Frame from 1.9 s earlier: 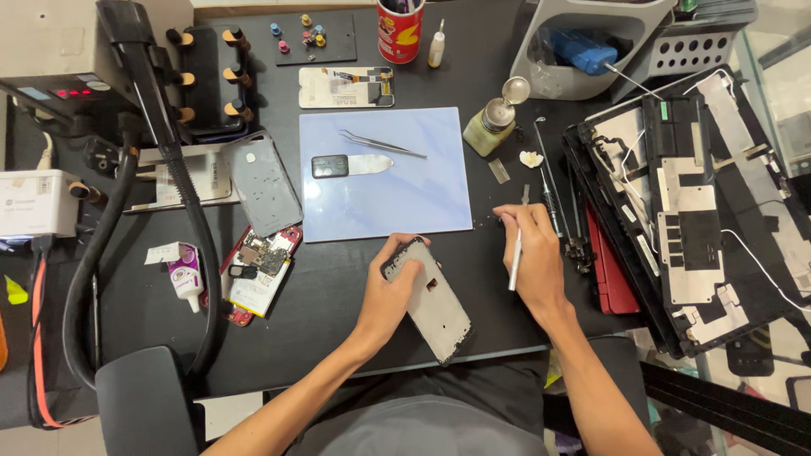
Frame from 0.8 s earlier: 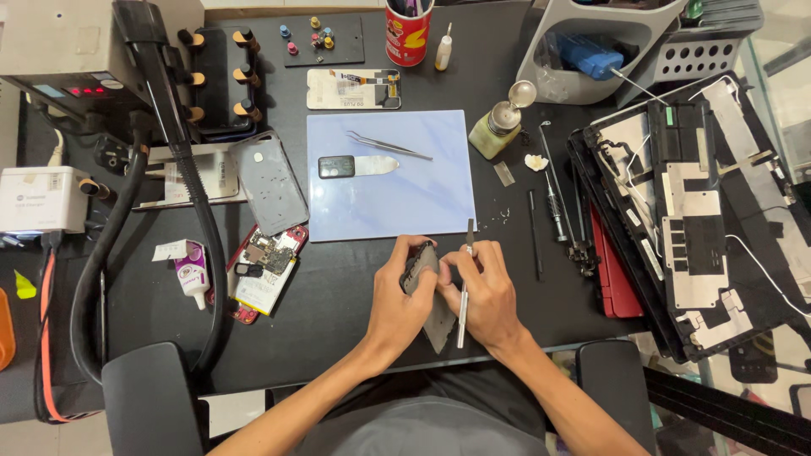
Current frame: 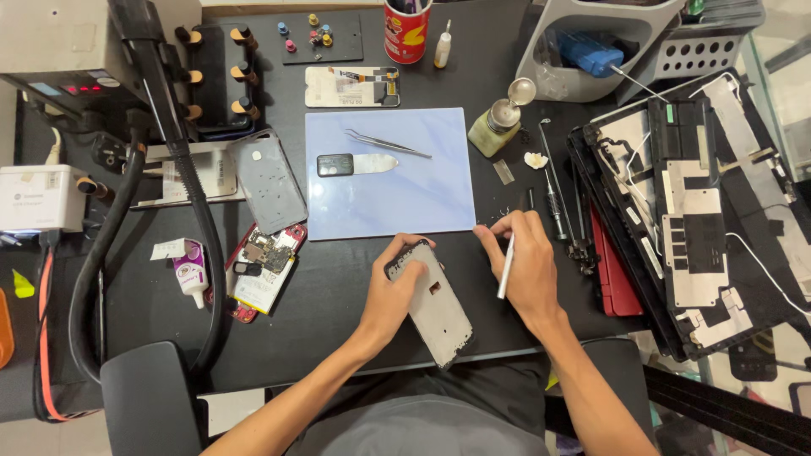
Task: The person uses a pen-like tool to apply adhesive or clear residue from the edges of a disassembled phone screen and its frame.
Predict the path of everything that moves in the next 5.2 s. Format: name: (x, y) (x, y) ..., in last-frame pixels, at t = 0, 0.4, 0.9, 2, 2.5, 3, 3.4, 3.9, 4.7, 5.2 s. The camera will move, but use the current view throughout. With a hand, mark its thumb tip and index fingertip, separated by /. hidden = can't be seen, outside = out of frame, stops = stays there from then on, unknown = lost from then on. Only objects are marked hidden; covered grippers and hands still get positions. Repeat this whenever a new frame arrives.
grey phone frame with black rim: (432, 304) (395, 299) stops
silver pen-like blade tool: (511, 253) (445, 311) (432, 332) (426, 326) (427, 324) (428, 323) (424, 321) (420, 313) stops
left hand: (419, 267)/(429, 254) (388, 264)/(392, 251) (381, 266)/(385, 254) stops
right hand: (481, 229)/(498, 233) (425, 293)/(429, 280) (414, 313)/(423, 305) (411, 312)/(413, 301) (409, 305)/(416, 297) (409, 305)/(416, 297) (404, 304)/(410, 294) (402, 296)/(408, 288) stops

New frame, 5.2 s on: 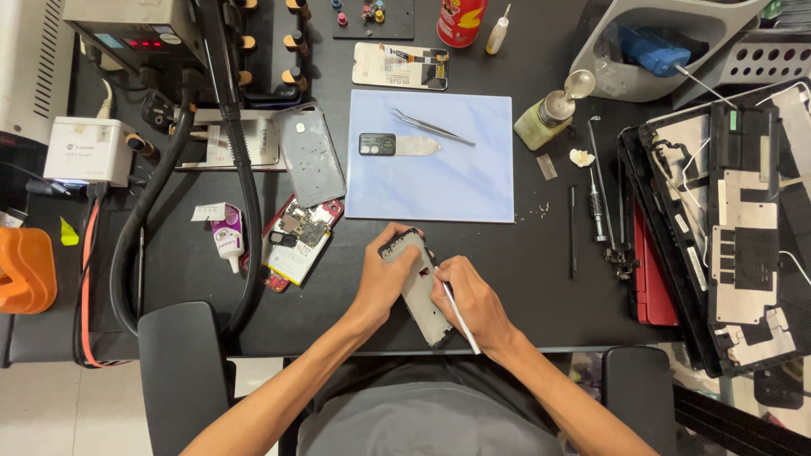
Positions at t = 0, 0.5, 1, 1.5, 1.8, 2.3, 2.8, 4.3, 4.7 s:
grey phone frame with black rim: (421, 289) (419, 289) (419, 288) (420, 288) (422, 287) (428, 287) (442, 301) (439, 299) (423, 286)
silver pen-like blade tool: (454, 304) (451, 300) (454, 307) (452, 300) (451, 296) (482, 265) (485, 274) (551, 234) (550, 251)
left hand: (416, 250)/(420, 242) (415, 250)/(419, 241) (417, 248)/(421, 241) (417, 248)/(420, 240) (418, 250)/(423, 240) (420, 251)/(427, 236) (443, 260)/(442, 251) (411, 228)/(442, 247) (410, 228)/(420, 239)
right hand: (435, 282)/(444, 275) (432, 279)/(442, 270) (436, 284)/(445, 277) (432, 278)/(441, 269) (432, 273)/(439, 264) (451, 253)/(454, 239) (454, 261)/(458, 253) (531, 209)/(542, 228) (540, 216)/(543, 209)

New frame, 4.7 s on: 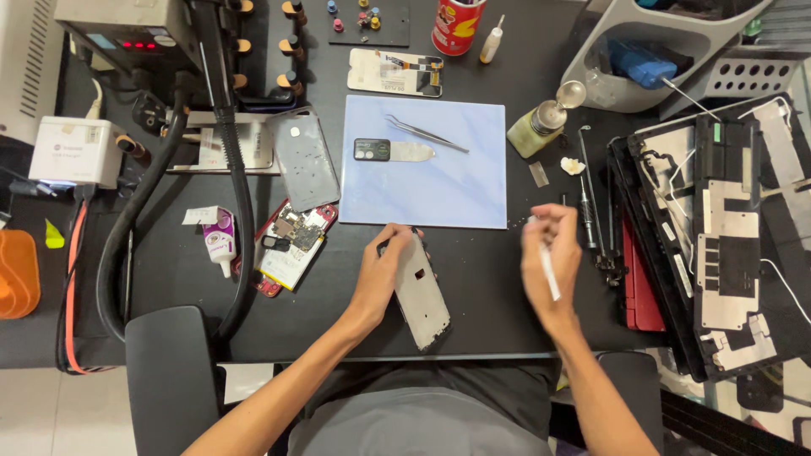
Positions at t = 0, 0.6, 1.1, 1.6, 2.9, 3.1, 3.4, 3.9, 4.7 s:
silver pen-like blade tool: (544, 257) (466, 296) (463, 301) (457, 298) (451, 303) (451, 303) (452, 306) stops
left hand: (406, 233)/(415, 244) (411, 253)/(418, 245) stops
right hand: (534, 222)/(536, 215) (442, 275)/(447, 273) (440, 279)/(446, 275) (435, 278)/(441, 269) (432, 284)/(440, 277) (430, 283)/(439, 272) (430, 282)/(438, 276) stops

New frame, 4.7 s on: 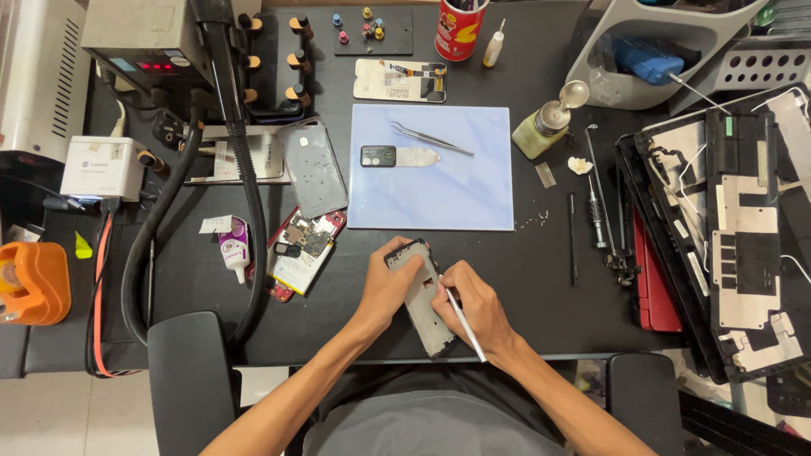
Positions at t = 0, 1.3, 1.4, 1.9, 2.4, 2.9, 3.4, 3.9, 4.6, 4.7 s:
grey phone frame with black rim: (423, 299) (425, 300) (424, 299) (424, 298) (425, 298) (424, 295) (430, 306) (444, 295) (450, 298) (450, 298)
silver pen-like blade tool: (457, 313) (456, 311) (457, 312) (456, 307) (454, 303) (462, 306) (487, 277) (499, 267) stops
left hand: (420, 258)/(426, 253) (421, 258)/(427, 252) (422, 258)/(427, 253) (422, 257)/(427, 253) (422, 257)/(427, 254) (421, 253)/(421, 246) (428, 250)/(435, 254) (468, 282)/(457, 247) (480, 298)/(464, 251) (478, 297)/(464, 252)
right hand: (438, 290)/(447, 284) (437, 289)/(446, 285) (438, 288)/(445, 283) (438, 284)/(445, 280) (435, 281)/(443, 274) (440, 275)/(448, 268) (448, 266)/(447, 262) (466, 254)/(466, 256) (462, 264)/(469, 262) (461, 263)/(469, 263)

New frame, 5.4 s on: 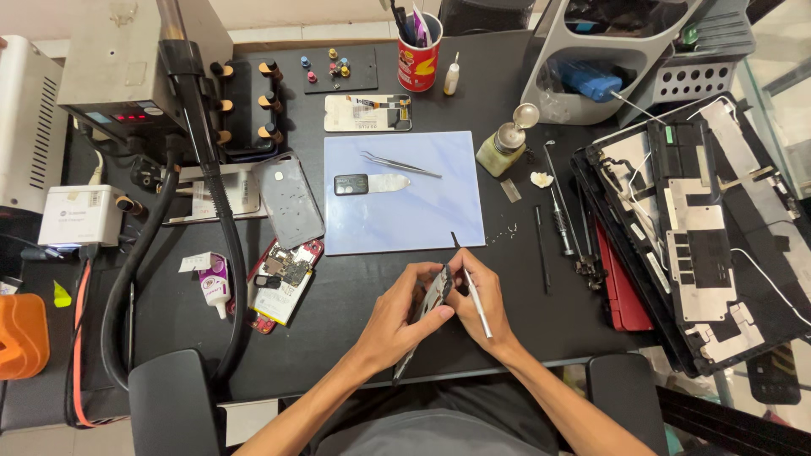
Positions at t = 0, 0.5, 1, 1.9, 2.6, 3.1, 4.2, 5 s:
grey phone frame with black rim: (427, 315) (417, 319) (412, 314) (399, 321) (413, 324) (408, 333) (409, 314) (405, 320)
silver pen-like blade tool: (471, 285) (478, 282) (480, 282) (528, 255) (468, 287) (537, 247) (465, 328) (460, 307)
left hand: (448, 311)/(438, 270) (427, 288)/(437, 266) (407, 271)/(433, 273) (378, 266)/(431, 263) (397, 268)/(436, 296) (394, 270)/(445, 296) (416, 298)/(409, 253) (409, 287)/(397, 265)
right hand: (434, 281)/(449, 282) (444, 274)/(452, 279) (446, 275)/(452, 278) (500, 240)/(517, 244) (443, 274)/(443, 265) (513, 222)/(524, 234) (438, 300)/(446, 295) (436, 287)/(443, 286)

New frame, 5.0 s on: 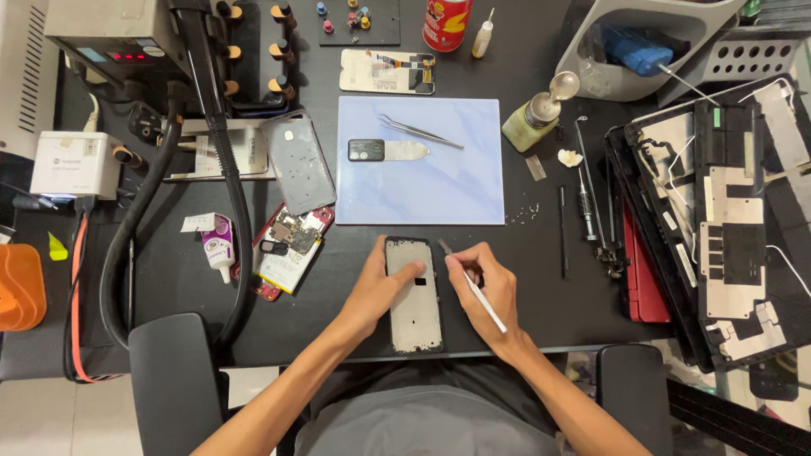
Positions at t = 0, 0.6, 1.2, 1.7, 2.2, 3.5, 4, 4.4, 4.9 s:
grey phone frame with black rim: (413, 295) (409, 295) (409, 296) (402, 294) (401, 293) (387, 273) (385, 269) (401, 271) (436, 288)
silver pen-like blade tool: (473, 286) (453, 298) (452, 296) (462, 283) (468, 286) (496, 288) (494, 281) (481, 292) (520, 283)
left hand: (420, 261)/(408, 237) (416, 265)/(394, 248) (415, 268)/(393, 248) (412, 265)/(403, 242) (414, 263)/(396, 234) (390, 249)/(368, 221) (371, 248)/(364, 222) (389, 248)/(396, 220) (400, 265)/(416, 234)
right hand: (449, 264)/(457, 263) (432, 275)/(440, 269) (431, 271)/(440, 267) (437, 268)/(443, 261) (442, 265)/(452, 259) (462, 281)/(486, 272) (464, 274)/(484, 262) (451, 291)/(466, 276) (494, 255)/(501, 254)

